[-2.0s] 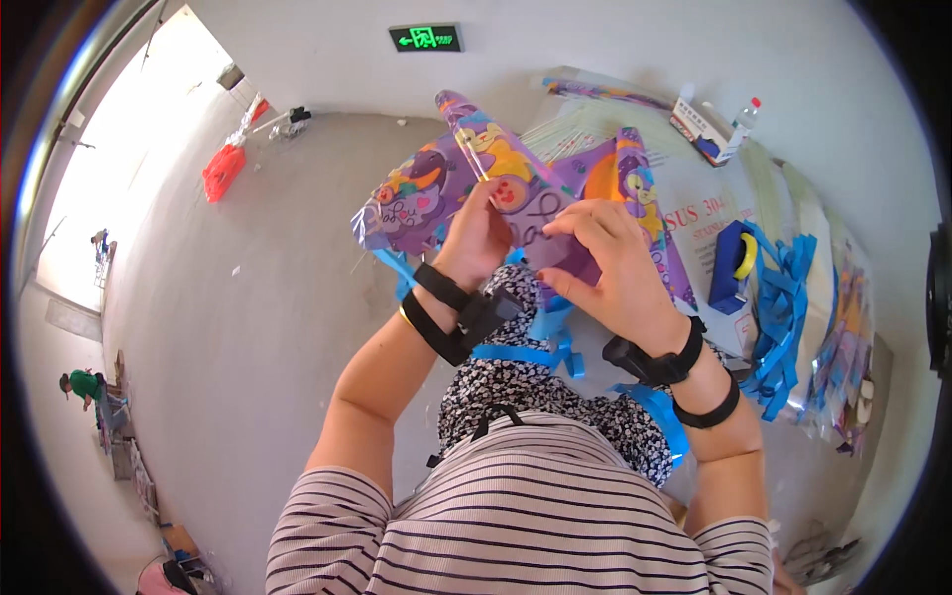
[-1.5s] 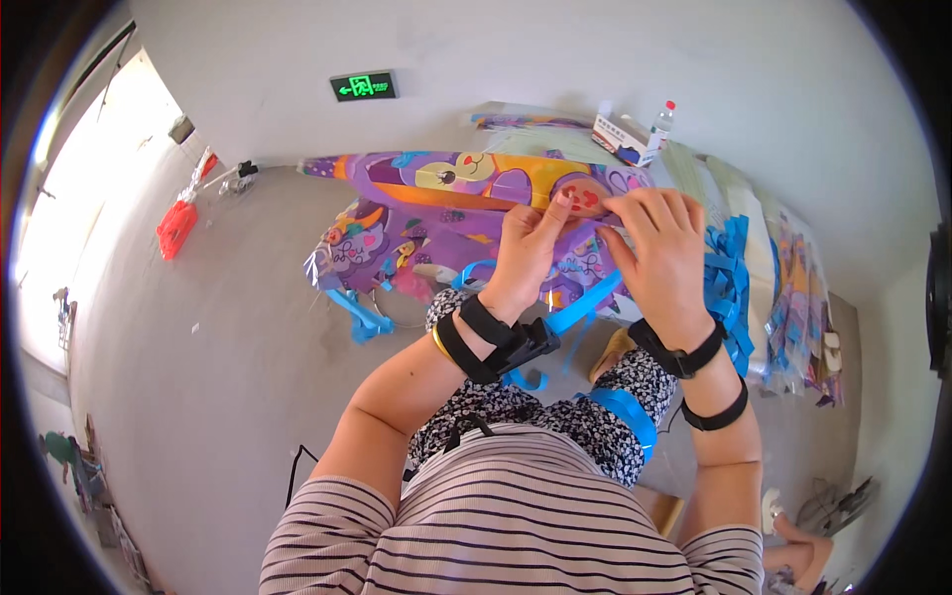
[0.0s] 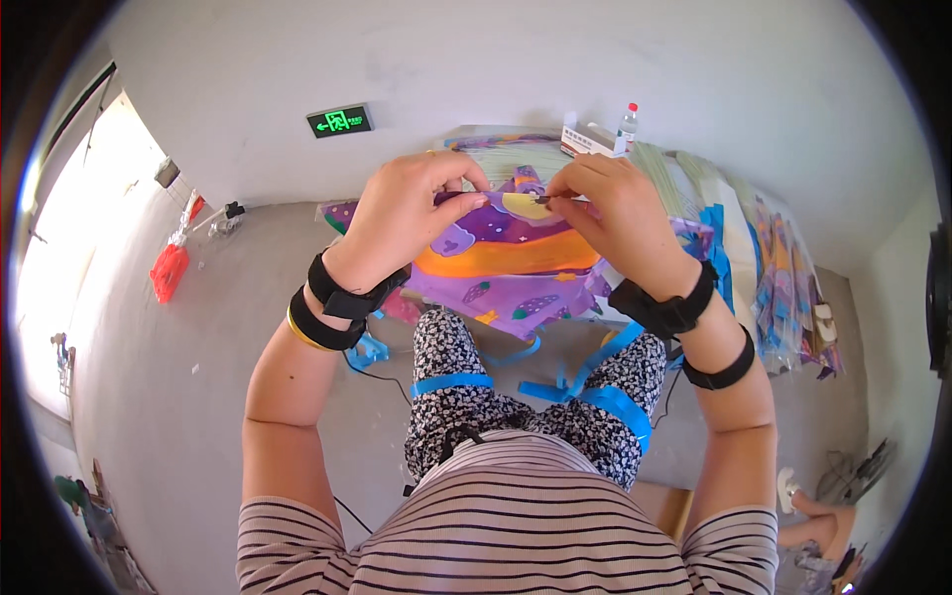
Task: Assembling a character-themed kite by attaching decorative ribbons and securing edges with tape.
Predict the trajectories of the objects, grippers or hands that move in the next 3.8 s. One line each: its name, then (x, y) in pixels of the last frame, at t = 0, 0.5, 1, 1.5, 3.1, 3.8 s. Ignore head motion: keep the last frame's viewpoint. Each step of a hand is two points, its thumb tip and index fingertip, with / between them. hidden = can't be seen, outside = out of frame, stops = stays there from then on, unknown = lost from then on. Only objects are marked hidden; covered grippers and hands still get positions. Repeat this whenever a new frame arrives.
purple cartoon kite: (503, 250) (530, 246) (515, 237) (507, 227) hidden (503, 259)
blue ribbon kite tail: (602, 354) (602, 354) (660, 294) (604, 357) (625, 174) (628, 298)
left hand: (476, 201)/(473, 188) (488, 184)/(486, 178) (390, 167)/(387, 162) (479, 177)/(472, 169) (313, 47)/(310, 41) (417, 296)/(412, 277)
right hand: (560, 208)/(566, 194) (596, 198)/(600, 192) (710, 209)/(708, 206) (592, 227)/(595, 215) (737, 77)/(739, 65) (600, 309)/(598, 301)

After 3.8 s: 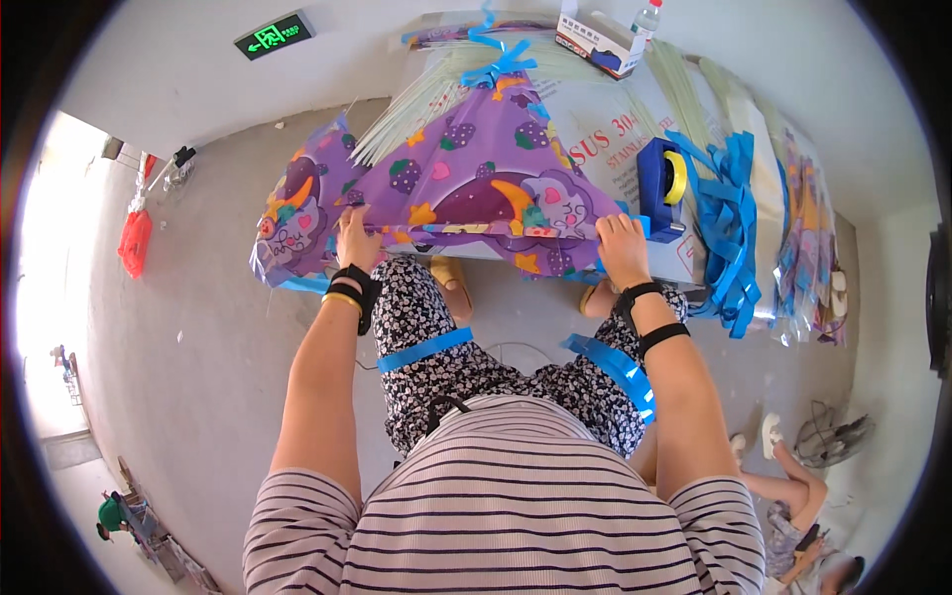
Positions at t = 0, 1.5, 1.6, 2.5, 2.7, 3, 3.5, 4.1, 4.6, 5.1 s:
blue ribbon kite tail: (637, 226) (626, 241) (626, 240) (584, 256) (588, 250) (617, 253) (637, 251) (617, 264) (603, 259) (619, 264)
left hand: (374, 232)/(366, 210) (423, 242)/(429, 245) (426, 243)/(432, 247) (400, 239)/(401, 242) (401, 238)/(403, 240) (401, 238)/(402, 240) (401, 234)/(405, 239) (388, 235)/(392, 237) (395, 244)/(397, 245) (395, 244)/(398, 244)
right hand: (601, 240)/(600, 232) (621, 263)/(611, 260) (624, 260)/(613, 256) (602, 263)/(587, 270) (612, 245)/(595, 246) (664, 246)/(656, 233) (712, 237)/(695, 219) (678, 271)/(664, 267) (657, 261)/(649, 258) (688, 257)/(679, 256)

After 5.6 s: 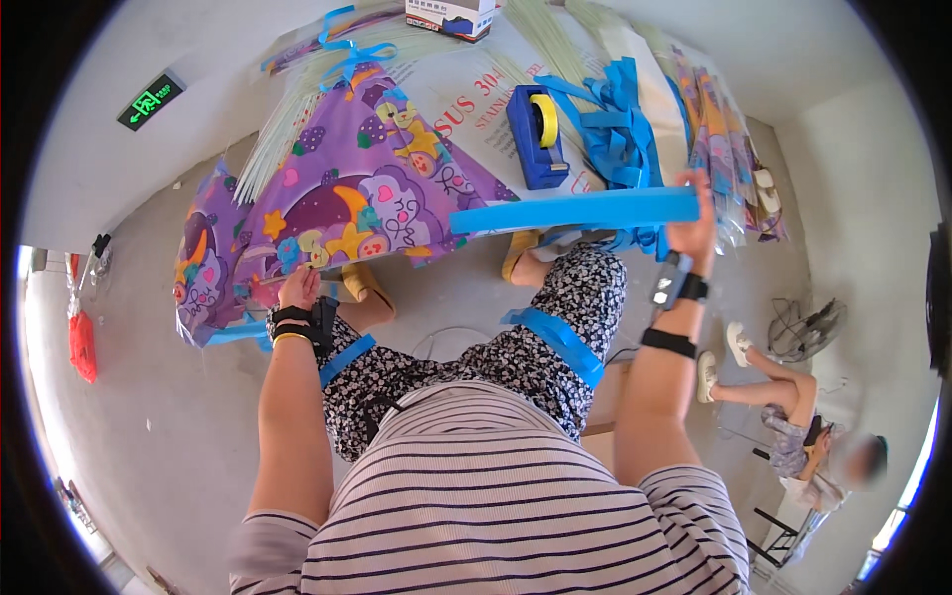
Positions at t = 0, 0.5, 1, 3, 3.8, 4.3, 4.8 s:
blue ribbon kite tail: (580, 211) (652, 191) (664, 184) (423, 16) (421, 192) (424, 224) (452, 227)
left hand: (302, 265)/(304, 264) (310, 260)/(311, 259) (308, 264)/(321, 273) (354, 108)/(345, 61) (328, 250)/(331, 218) (337, 258)/(333, 226) (346, 262)/(340, 232)
right hand: (705, 188)/(695, 169) (835, 172)/(822, 164) (835, 127)/(821, 122) unknown

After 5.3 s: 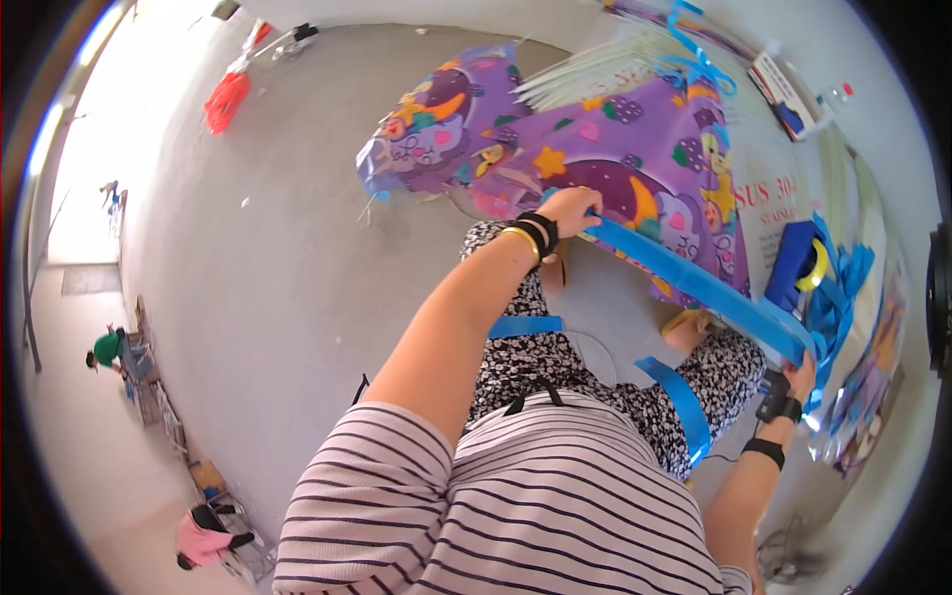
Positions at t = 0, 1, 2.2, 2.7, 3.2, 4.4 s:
blue ribbon kite tail: (692, 280) (688, 282) (655, 240) (672, 226) (675, 229) (625, 227)
left hand: (599, 222)/(596, 209) (570, 213)/(568, 203) (587, 215)/(585, 205) (690, 265)/(683, 231) (692, 201)/(703, 184) (573, 173)/(587, 185)
right hand: (798, 349)/(811, 340) (792, 347)/(807, 356) (692, 233)/(703, 189) (690, 223)/(724, 177) (671, 295)/(672, 258) (687, 278)/(686, 273)

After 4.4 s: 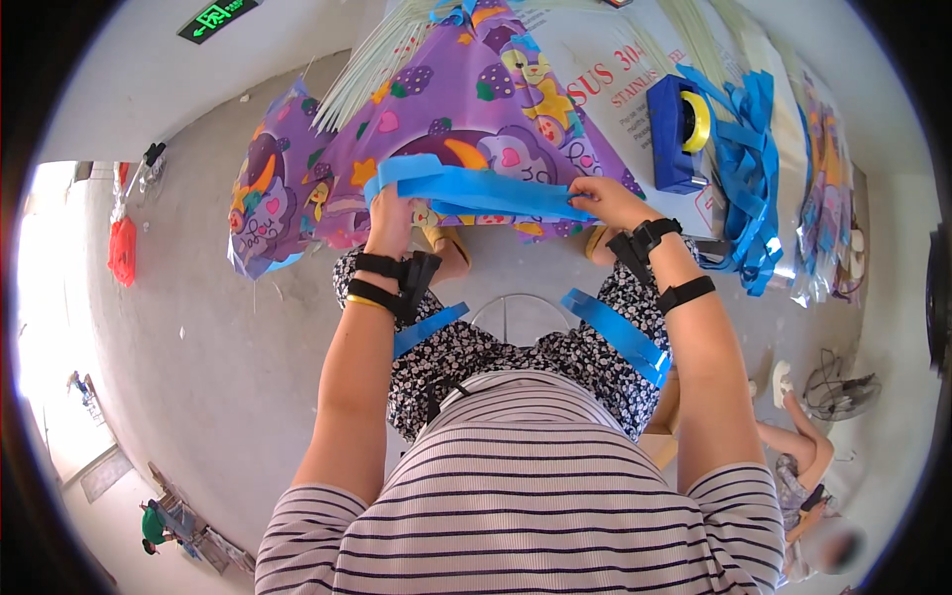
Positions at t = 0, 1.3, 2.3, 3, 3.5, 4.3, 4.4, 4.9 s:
purple cartoon kite: (469, 131) (469, 131) (469, 131) (460, 138) (455, 140) (449, 140) (461, 142) (453, 140)
left hand: (395, 168)/(418, 170) (384, 197)/(386, 192) (470, 242)/(473, 193) (457, 226)/(474, 193) (433, 225)/(455, 197) (382, 215)/(375, 209) (378, 217)/(370, 205) (471, 239)/(468, 192)
right hand: (572, 205)/(571, 199) (574, 198)/(578, 192) (578, 198)/(582, 187) (533, 230)/(522, 197) (531, 214)/(523, 197) (555, 168)/(558, 165) stops

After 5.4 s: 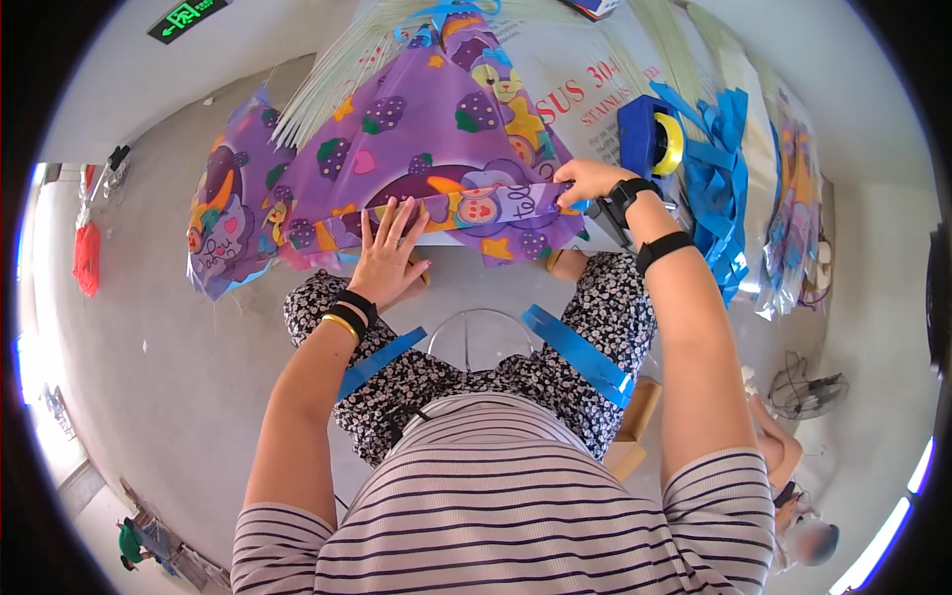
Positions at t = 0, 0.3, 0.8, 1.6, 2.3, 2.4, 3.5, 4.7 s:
purple cartoon kite: (424, 152) (425, 153) (427, 154) (434, 149) (424, 154) (422, 154) (428, 154) (445, 151)
left hand: (426, 263)/(426, 213) (426, 266)/(427, 214) (423, 268)/(424, 215) (421, 266)/(421, 212) (420, 258)/(416, 208) (419, 256)/(416, 208) (459, 274)/(459, 222) (446, 285)/(458, 221)
right hand: (562, 209)/(555, 192) (571, 205)/(563, 199) (566, 190)/(567, 159) (579, 216)/(579, 215) (502, 245)/(511, 196) (503, 244)/(512, 196) (522, 257)/(537, 208) (689, 135)/(688, 134)

